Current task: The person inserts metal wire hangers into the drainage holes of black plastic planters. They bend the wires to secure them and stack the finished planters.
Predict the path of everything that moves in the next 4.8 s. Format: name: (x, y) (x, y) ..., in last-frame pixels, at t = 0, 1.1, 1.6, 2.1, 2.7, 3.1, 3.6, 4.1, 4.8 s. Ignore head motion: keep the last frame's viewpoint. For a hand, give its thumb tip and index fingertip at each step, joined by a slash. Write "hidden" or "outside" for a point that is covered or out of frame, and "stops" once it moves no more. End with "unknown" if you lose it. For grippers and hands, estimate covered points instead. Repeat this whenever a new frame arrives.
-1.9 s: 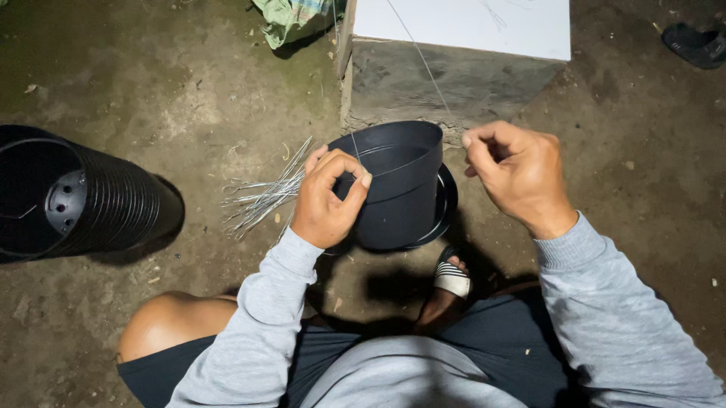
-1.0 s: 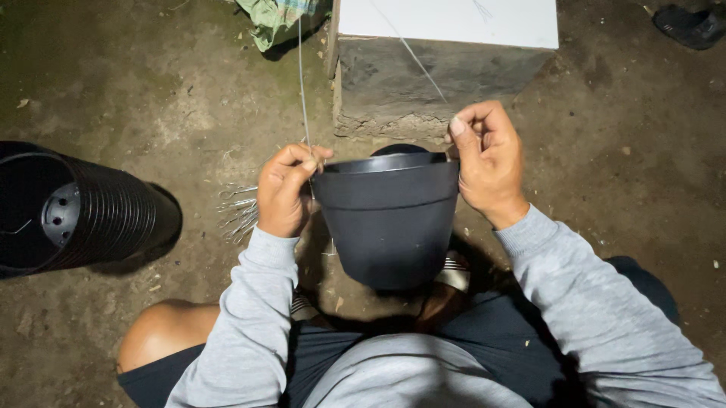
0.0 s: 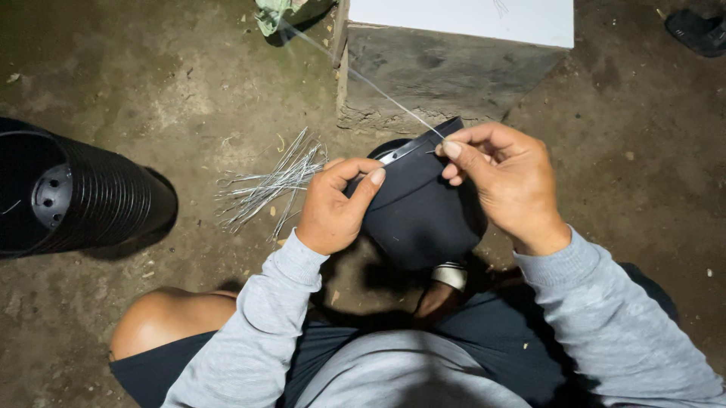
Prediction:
black plastic planter: (417, 195) (398, 189) (389, 185) (385, 141) (382, 152) (389, 180) (376, 170) (373, 168) (392, 187)
three-strand wire hanger: (354, 74) (339, 71) (353, 72) (363, 99) (351, 96) (368, 85) (342, 88) (327, 106) (323, 96)
left hand: (380, 176)/(378, 172) (383, 180)/(381, 178) (387, 188)/(385, 185) (392, 200)/(390, 189) (399, 196)/(401, 191) (402, 189)/(388, 168) (398, 180)/(401, 176) (406, 185)/(408, 181) (400, 174)/(397, 174)
right hand: (450, 145)/(446, 140) (430, 157)/(429, 154) (421, 170)/(430, 156) (416, 189)/(428, 178) (411, 196)/(418, 188) (419, 197)/(415, 183) (414, 193)/(414, 189) (408, 195)/(423, 186) (422, 208)/(421, 196)

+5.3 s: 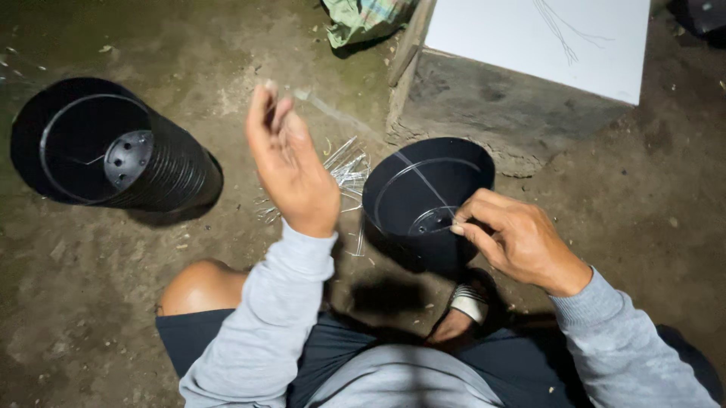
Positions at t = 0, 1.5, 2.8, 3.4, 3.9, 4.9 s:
black plastic planter: (429, 202) (241, 211) (87, 156) stops
three-strand wire hanger: (363, 134) (101, 166) hidden hidden hidden hidden
three-strand wire hanger: hidden hidden hidden hidden (364, 155) (410, 134)
bundle of metal wire hangers: (338, 176) (338, 176) (338, 176) (338, 176) (338, 176) (347, 199)
left hand: (299, 115)/(268, 89) (38, 94)/(77, 88) unknown
right hand: (457, 230)/(461, 220) (335, 248)/(313, 240) (295, 156)/(299, 151) (346, 213)/(334, 198) (375, 155)/(373, 144) (413, 132)/(408, 127)

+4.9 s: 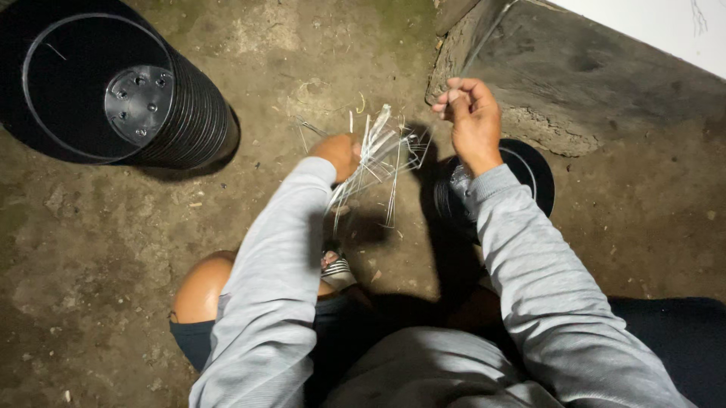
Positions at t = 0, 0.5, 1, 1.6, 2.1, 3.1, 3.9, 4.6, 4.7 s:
black plastic planter: (510, 185) (510, 185) (510, 185) (510, 185) (510, 185) (478, 179) (491, 160) (500, 177) (503, 177)
three-strand wire hanger: (451, 91) (480, 60) (441, 126) (472, 180) (490, 161) outside (634, 74) (594, 31) (610, 26)
bundle of metal wire hangers: (365, 159) (339, 161) (319, 139) stops
left hand: (355, 154)/(357, 148) (341, 137)/(338, 115) (443, 91)/(443, 79) (460, 144)/(468, 135) (462, 124)/(464, 103) (468, 244)/(466, 229) (486, 206)/(485, 203) (464, 151)/(467, 147) (459, 150)/(465, 146)
right hand: (454, 89)/(450, 82) (468, 78)/(462, 68) (449, 135)/(437, 132) (500, 163)/(495, 180) (507, 188)/(493, 185) (681, 135)/(695, 127) (593, 144)/(586, 140) (567, 147)/(563, 144) (579, 142)/(574, 139)

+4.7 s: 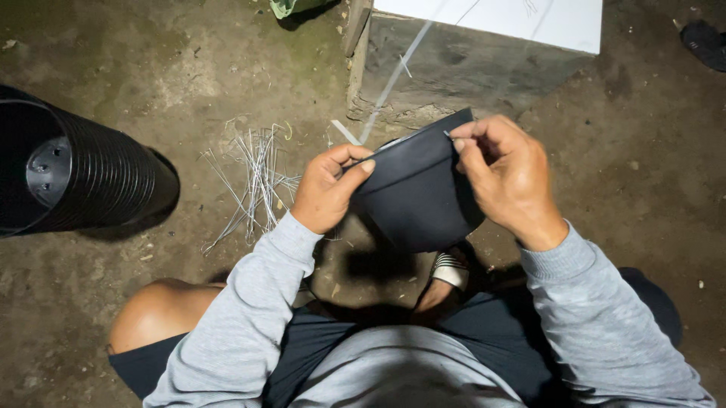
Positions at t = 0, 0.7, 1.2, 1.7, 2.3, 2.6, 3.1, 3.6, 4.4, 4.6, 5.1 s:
black plastic planter: (417, 184) (421, 200) (430, 211) (421, 203) (392, 176) (387, 172) (384, 173) (381, 169) (378, 161) (388, 172) (394, 205)
three-strand wire hanger: (454, 40) (450, 40) (487, 36) (507, 31) (459, 60) (448, 62) (457, 61) (443, 63) (436, 70) (403, 81) (342, 82)
left hand: (371, 167)/(377, 162) (405, 184)/(404, 174) (391, 201)/(396, 194) (392, 184)/(396, 175) (392, 168)/(391, 156) (391, 172)/(388, 160) (393, 174)/(392, 162) (394, 175)/(393, 162) (406, 182)/(402, 171) stops
right hand: (462, 140)/(458, 139) (457, 132)/(455, 128) (475, 116)/(471, 112) (484, 107)/(482, 102) (417, 166)/(414, 162) (417, 170)/(413, 164) (419, 168)/(416, 163) (420, 170)/(418, 164) (419, 176)/(422, 162) (415, 177)/(419, 162) (419, 192)/(420, 173)

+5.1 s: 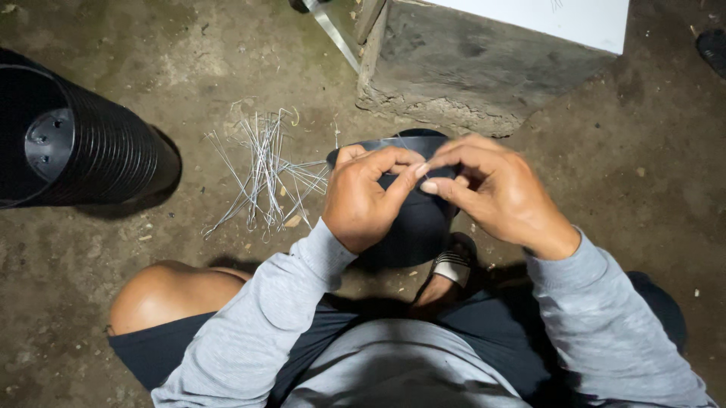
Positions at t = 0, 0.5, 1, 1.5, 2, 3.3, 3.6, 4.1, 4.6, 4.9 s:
black plastic planter: (403, 198) (397, 141) (397, 157) (402, 184) (394, 162) (425, 174) (419, 172) (412, 198) (403, 204) (373, 205)
three-strand wire hanger: (357, 66) (378, 95) (413, 70) (431, 72) (410, 67) (436, 139) (442, 149) (404, 121) (369, 76) (377, 45)
left hand: (422, 171)/(419, 166) (413, 193)/(411, 184) (417, 182)/(410, 175) (423, 182)/(428, 168) (417, 165)/(415, 166) (436, 167)/(431, 167) (436, 166)/(431, 167) (398, 146)/(389, 151) (359, 132)/(350, 144) (271, 88)/(288, 118)
right hand: (432, 187)/(433, 167) (424, 193)/(433, 184) (425, 191)/(435, 168) (434, 179)/(435, 181) (436, 186)/(437, 190) (432, 198)/(444, 192) (432, 189)/(448, 184) (487, 133)/(521, 110) (482, 128)/(488, 133) (492, 131)/(493, 135)

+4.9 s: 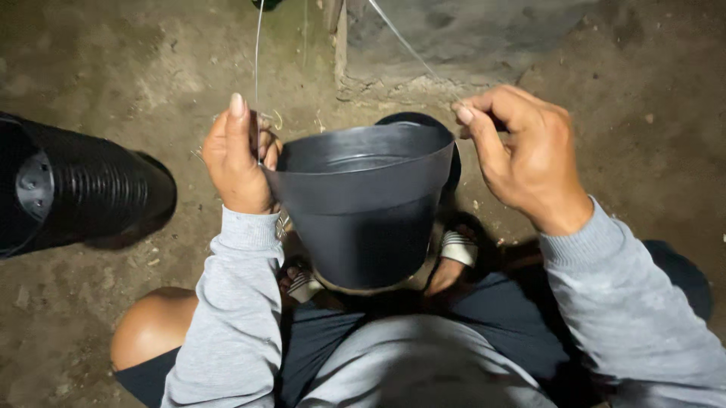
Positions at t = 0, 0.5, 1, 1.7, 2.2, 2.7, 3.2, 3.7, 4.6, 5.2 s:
black plastic planter: (361, 204) (348, 198) (351, 200) (355, 200) (356, 200) (352, 191) (339, 183) (333, 196) (368, 117) (365, 105)
three-strand wire hanger: (329, 40) (316, 28) (312, 32) (318, 37) (317, 39) (298, 37) (280, 44) (336, 53) (348, 42) (345, 54)
left hand: (234, 105)/(259, 131) (205, 108)/(237, 129) (204, 108)/(239, 130) (212, 107)/(245, 131) (216, 107)/(247, 132) (200, 114)/(237, 133) (160, 117)/(209, 129) (168, 115)/(213, 126) (388, 183)/(392, 161) (388, 181)/(378, 172)
right hand: (467, 109)/(470, 113) (467, 127)/(454, 122) (449, 145)/(437, 145) (453, 143)/(442, 145) (455, 137)/(443, 141) (443, 148)/(432, 147) (437, 185)/(424, 143) (431, 210)/(423, 190) (404, 173)/(424, 155) (404, 179)/(416, 161)

